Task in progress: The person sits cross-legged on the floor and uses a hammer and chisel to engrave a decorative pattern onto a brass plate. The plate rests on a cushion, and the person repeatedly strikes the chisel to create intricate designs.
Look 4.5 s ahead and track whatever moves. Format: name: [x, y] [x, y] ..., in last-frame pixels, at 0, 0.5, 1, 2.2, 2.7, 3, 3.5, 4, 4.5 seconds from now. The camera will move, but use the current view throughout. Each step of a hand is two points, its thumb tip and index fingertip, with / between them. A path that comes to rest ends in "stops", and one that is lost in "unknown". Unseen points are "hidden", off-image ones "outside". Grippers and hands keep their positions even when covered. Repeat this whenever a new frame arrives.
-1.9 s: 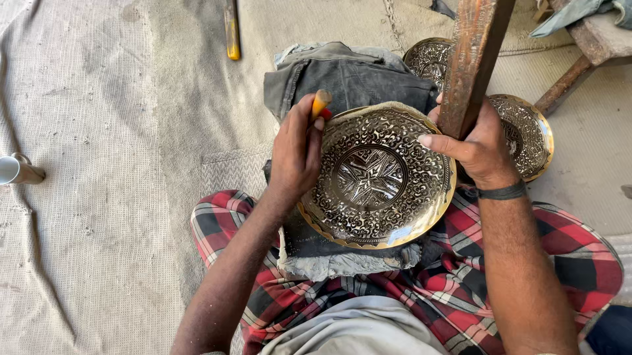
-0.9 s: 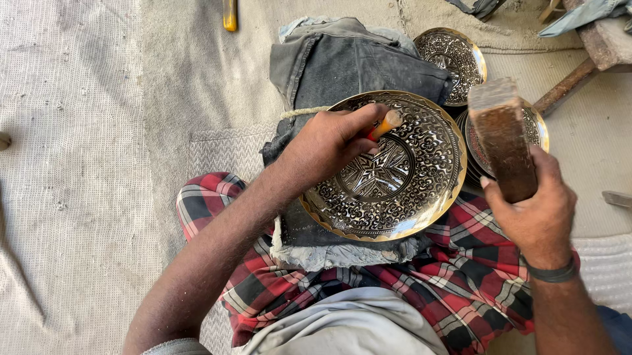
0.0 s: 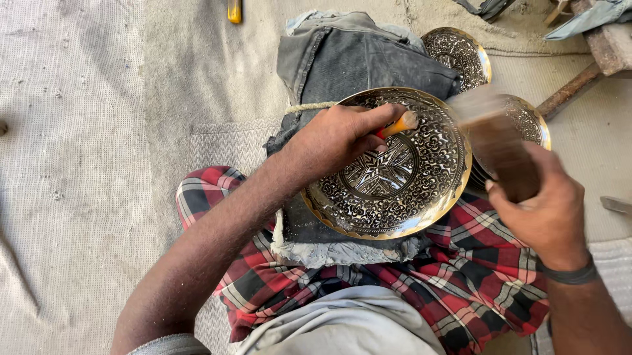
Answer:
orange-handled chisel: [392, 128] [392, 125] [394, 128] [391, 122] [391, 123] [393, 125] [386, 126] [388, 125] [281, 65]
wooden block mallet: [499, 148] [479, 143] [553, 139] [572, 126] [579, 124] [574, 126] [602, 124] [530, 145] [504, 190]
left hand: [386, 145]/[400, 110] [385, 145]/[401, 112] [386, 145]/[397, 112] [381, 141]/[391, 112] [384, 143]/[394, 109] [383, 141]/[391, 114] [380, 144]/[387, 114] [380, 145]/[385, 119] [314, 100]/[302, 64]
right hand: [489, 181]/[515, 155] [500, 181]/[531, 148] [504, 170]/[548, 143] [491, 181]/[515, 144] [498, 171]/[533, 136] [499, 166]/[535, 135] [500, 166]/[530, 145] [495, 178]/[518, 152] [459, 213]/[479, 196]

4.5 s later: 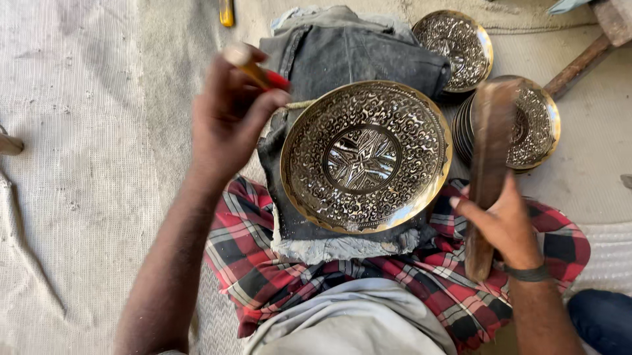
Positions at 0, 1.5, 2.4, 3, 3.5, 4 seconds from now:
orange-handled chisel: [253, 71] [292, 83] [363, 47] [321, 116] [327, 113] [339, 109]
wooden block mallet: [489, 177] [432, 311] [432, 311] [443, 302] [601, 105] [510, 80]
beige rope: [301, 104] [362, 107] [388, 103] [374, 100] stops
left hand: [288, 102]/[273, 68] [292, 91]/[294, 66] [350, 76]/[354, 43] [342, 127]/[318, 97] [340, 126]/[324, 94] [347, 127]/[336, 92]
right hand: [457, 205]/[476, 186] [402, 107]/[407, 104] [412, 128]/[418, 113] [412, 267]/[426, 235] [515, 156]/[588, 96] [502, 140]/[498, 71]

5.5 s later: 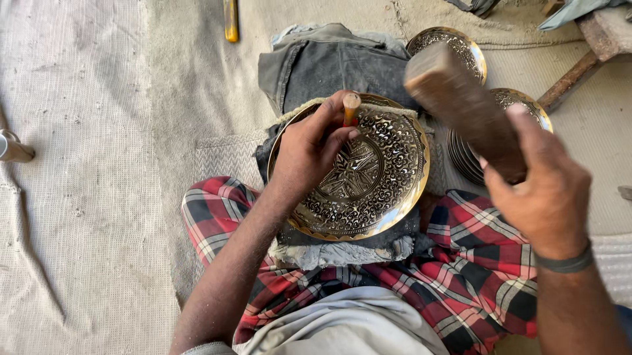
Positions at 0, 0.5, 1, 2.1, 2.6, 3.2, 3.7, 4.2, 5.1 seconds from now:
orange-handled chisel: [351, 113] [365, 110] [363, 112] [357, 115] [359, 116] [361, 117] [359, 122] [324, 111] [324, 121]
wooden block mallet: [472, 118] [490, 106] [563, 103] [466, 112] [491, 103] [491, 119] [475, 114] [494, 161] [398, 101]
left hand: [351, 133]/[347, 93] [363, 134]/[364, 91] [364, 135]/[361, 92] [359, 136]/[358, 96] [363, 137]/[361, 97] [365, 140]/[362, 99] [364, 142]/[361, 104] [339, 127]/[317, 101] [338, 131]/[320, 103]
right hand: [484, 167]/[522, 112] [487, 164]/[504, 95] [489, 153]/[547, 101] [489, 165]/[494, 105] [496, 155]/[511, 102] [493, 164]/[505, 102] [482, 165]/[498, 111] [450, 193]/[481, 160] [480, 129]/[468, 58]

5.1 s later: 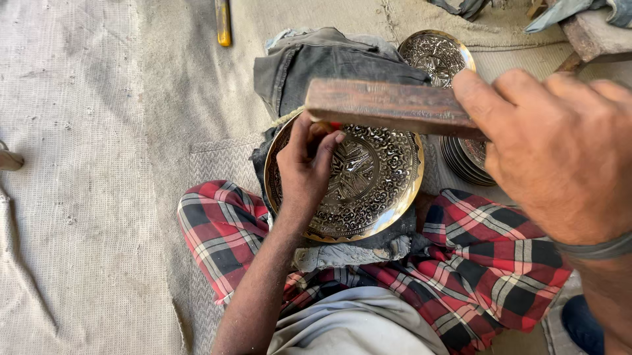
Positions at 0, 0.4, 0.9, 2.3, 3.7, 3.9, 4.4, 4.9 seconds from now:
wooden block mallet: [410, 108] [409, 105] [428, 86] [447, 119] [385, 103] [379, 108] [379, 128] [376, 124]
left hand: [335, 135]/[318, 108] [336, 135]/[322, 112] [342, 136]/[328, 110] [334, 135]/[324, 99] [327, 145]/[315, 125] [329, 147]/[317, 136] [324, 150]/[314, 138] [328, 155]/[318, 146]
right hand: [476, 133]/[464, 65] [484, 137]/[467, 66] [486, 135]/[468, 78] [478, 159]/[497, 118] [452, 140]/[431, 79] [446, 144]/[424, 85] [461, 148]/[436, 103] [450, 152]/[423, 97]

